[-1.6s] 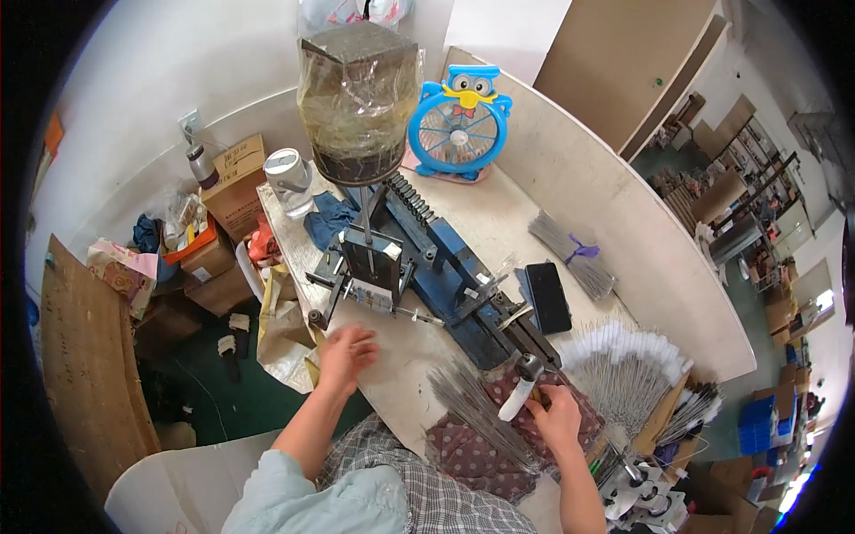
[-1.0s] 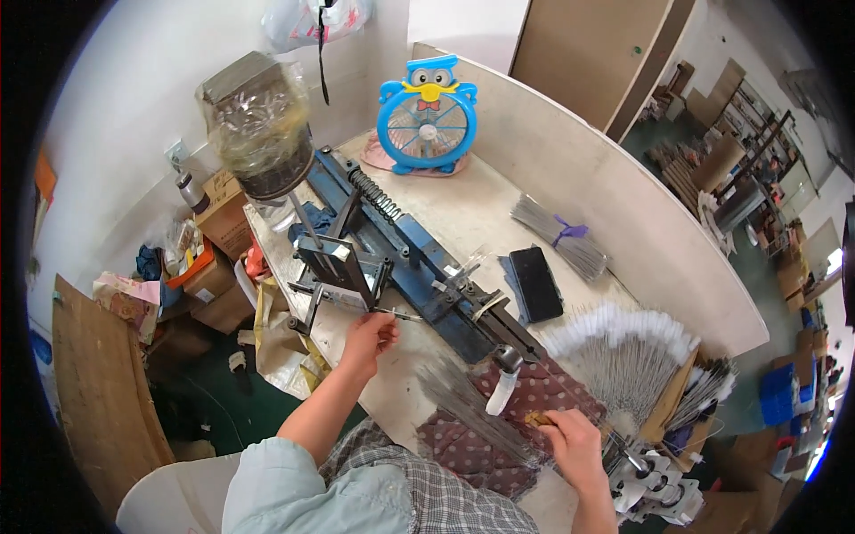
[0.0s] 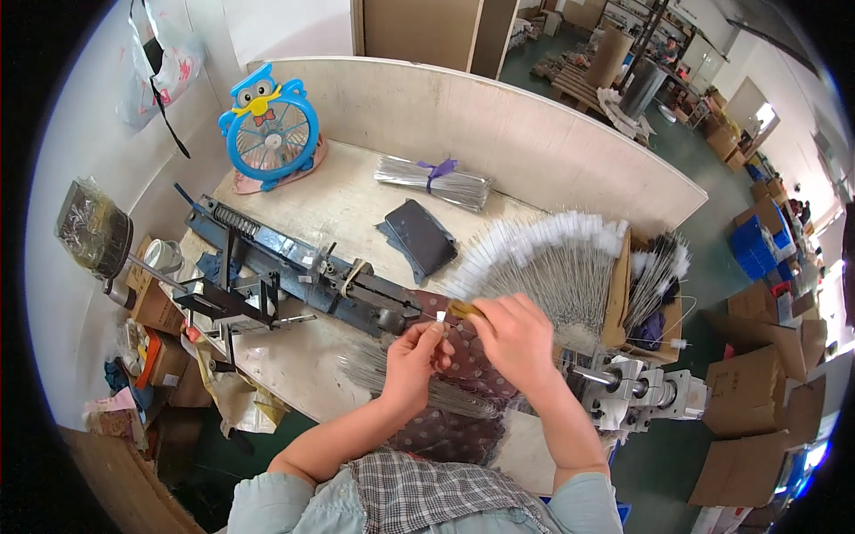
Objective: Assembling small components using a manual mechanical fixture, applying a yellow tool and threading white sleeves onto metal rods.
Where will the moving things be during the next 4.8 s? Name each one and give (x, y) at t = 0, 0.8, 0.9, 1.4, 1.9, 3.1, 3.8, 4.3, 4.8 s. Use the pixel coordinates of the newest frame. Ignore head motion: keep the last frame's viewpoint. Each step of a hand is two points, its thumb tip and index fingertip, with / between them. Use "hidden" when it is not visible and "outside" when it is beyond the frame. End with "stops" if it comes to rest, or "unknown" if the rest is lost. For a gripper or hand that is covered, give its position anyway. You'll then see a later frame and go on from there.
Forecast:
yellow brass clip tool: (462, 310) (449, 327) (452, 325) (448, 321) (445, 322) (449, 320) (440, 334) (443, 344) (443, 344)
black crank handle: (223, 366) (223, 366) (223, 366) (223, 366) (223, 366) (223, 366) (223, 366) (190, 333) (212, 367)
left hand: (436, 327)/(444, 331) (412, 317)/(439, 317) (416, 318)/(440, 318) (442, 328)/(446, 321) (427, 325)/(444, 323) (438, 325)/(445, 321) (404, 332)/(429, 326) (188, 343)/(199, 348) (379, 364)/(387, 352)
right hand: (473, 322)/(477, 311) (442, 328)/(448, 308) (450, 330)/(455, 310) (463, 338)/(460, 320) (449, 335)/(450, 313) (462, 337)/(467, 319) (489, 353)/(492, 341) (471, 397)/(463, 386) (485, 401)/(477, 393)

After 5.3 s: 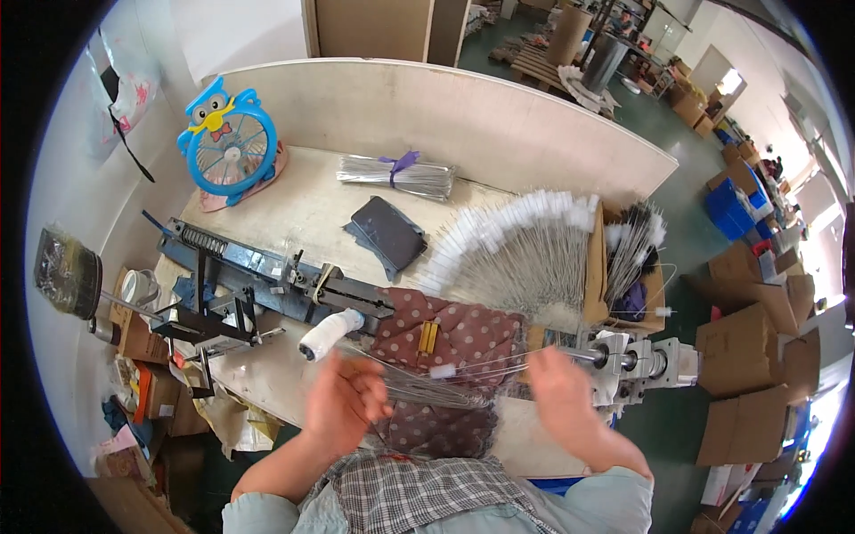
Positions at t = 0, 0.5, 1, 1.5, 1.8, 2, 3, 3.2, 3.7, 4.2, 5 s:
yellow brass clip tool: (427, 336) (427, 336) (427, 336) (427, 336) (427, 336) (427, 335) (445, 338) (459, 324) (464, 330) (434, 319) (427, 312)
white-wrapped lever handle: (330, 332) (397, 354) (397, 354) (410, 362) (403, 359) (404, 350) (395, 348) stops
white bristle tuft: (444, 371) (487, 241) hidden hidden hidden hidden hidden hidden hidden hidden hidden
thin metal wire rod: (494, 362) (527, 274) hidden hidden hidden hidden hidden hidden hidden hidden hidden
thin metal wire rod: (494, 372) (540, 264) (493, 331) (470, 328) (473, 329) (459, 326) stops
white bristle tuft: hidden hidden hidden hidden hidden hidden (288, 337) (426, 330) (446, 319) (420, 316) (414, 312)
left hand: (345, 353)/(376, 371) (523, 339)/(520, 338) (439, 369)/(444, 372) (394, 340)/(395, 362) (416, 350)/(417, 355) (417, 352)/(416, 348) (294, 345)/(300, 347) (419, 342)/(427, 345) (441, 328)/(449, 332) (411, 317)/(431, 326) (413, 320)/(422, 320)
right hand: (543, 379)/(538, 366) (561, 321)/(560, 309) (471, 337)/(474, 330) (405, 314)/(409, 312) (442, 337)/(430, 323) (450, 360)/(437, 348) (466, 338)/(461, 326) (475, 327)/(475, 315) (477, 334)/(474, 319) (438, 314)/(439, 306) (437, 328)/(434, 313)

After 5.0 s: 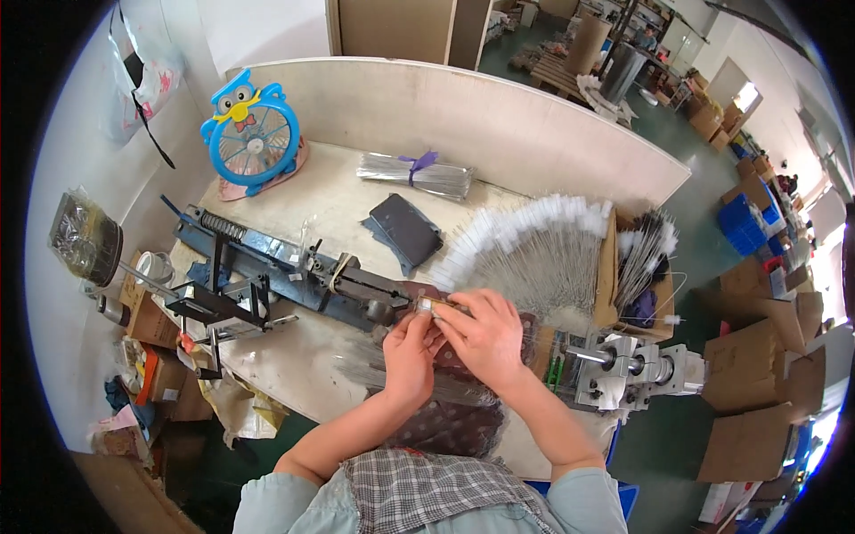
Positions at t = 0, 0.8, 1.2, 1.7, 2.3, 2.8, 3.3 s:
yellow brass clip tool: (438, 308) (439, 309) (442, 304) (440, 306) (442, 310) (432, 328) (432, 328)
white bristle tuft: (426, 304) (427, 311) (433, 311) (433, 312) (431, 317) (443, 313) (443, 313)
black crank handle: (208, 374) (208, 374) (208, 374) (208, 374) (208, 374) (208, 374) (184, 341)
left hand: (424, 314)/(433, 314) (416, 316)/(433, 312) (432, 315)/(438, 313) (427, 313)/(434, 315) (395, 312)/(432, 308) (394, 353)/(398, 334) (182, 347)/(191, 350)
right hand: (448, 322)/(445, 307) (441, 323)/(439, 306) (450, 322)/(451, 303) (448, 325)/(449, 307) (467, 337)/(470, 324) (482, 377)/(483, 367) (500, 391)/(501, 388)

